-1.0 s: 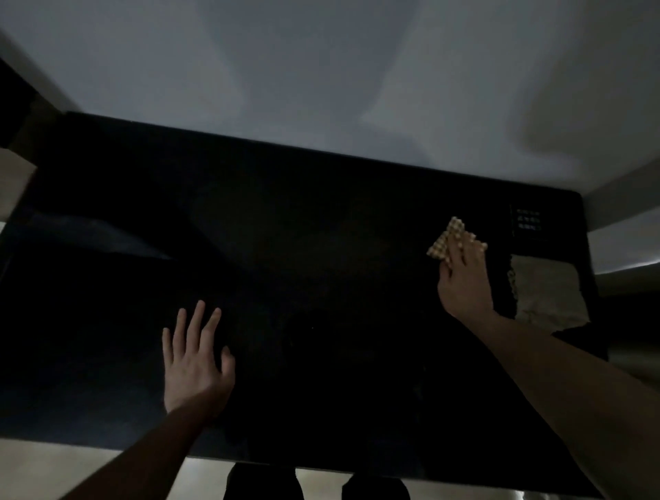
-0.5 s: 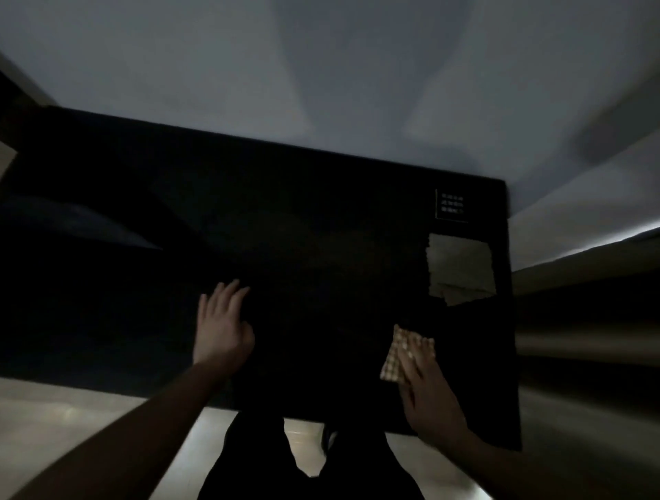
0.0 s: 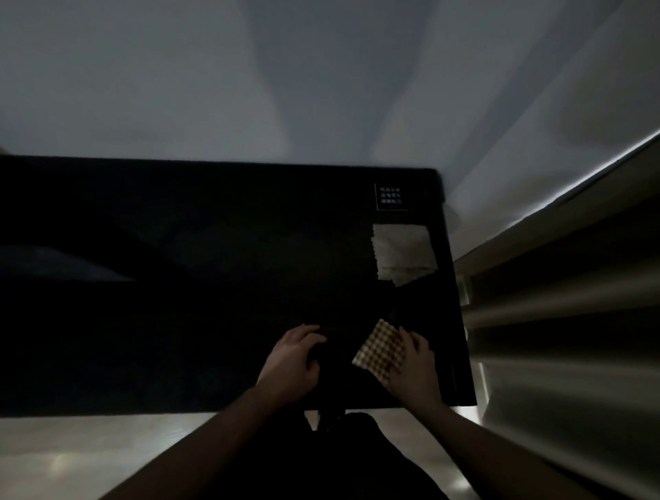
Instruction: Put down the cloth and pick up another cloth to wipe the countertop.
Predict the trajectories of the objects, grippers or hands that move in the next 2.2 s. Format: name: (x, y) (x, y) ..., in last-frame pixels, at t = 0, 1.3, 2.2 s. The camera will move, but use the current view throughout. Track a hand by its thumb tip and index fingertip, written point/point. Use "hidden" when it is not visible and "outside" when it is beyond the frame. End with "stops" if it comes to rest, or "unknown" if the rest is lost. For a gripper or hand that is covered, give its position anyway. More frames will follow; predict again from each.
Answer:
yellow checkered cloth: (382, 353) (417, 188) (430, 172)
left hand: (315, 361)/(327, 338) (398, 192)/(400, 180) (382, 180)/(385, 148)
right hand: (389, 373)/(398, 335) (428, 197)/(437, 181) (433, 179)/(430, 151)

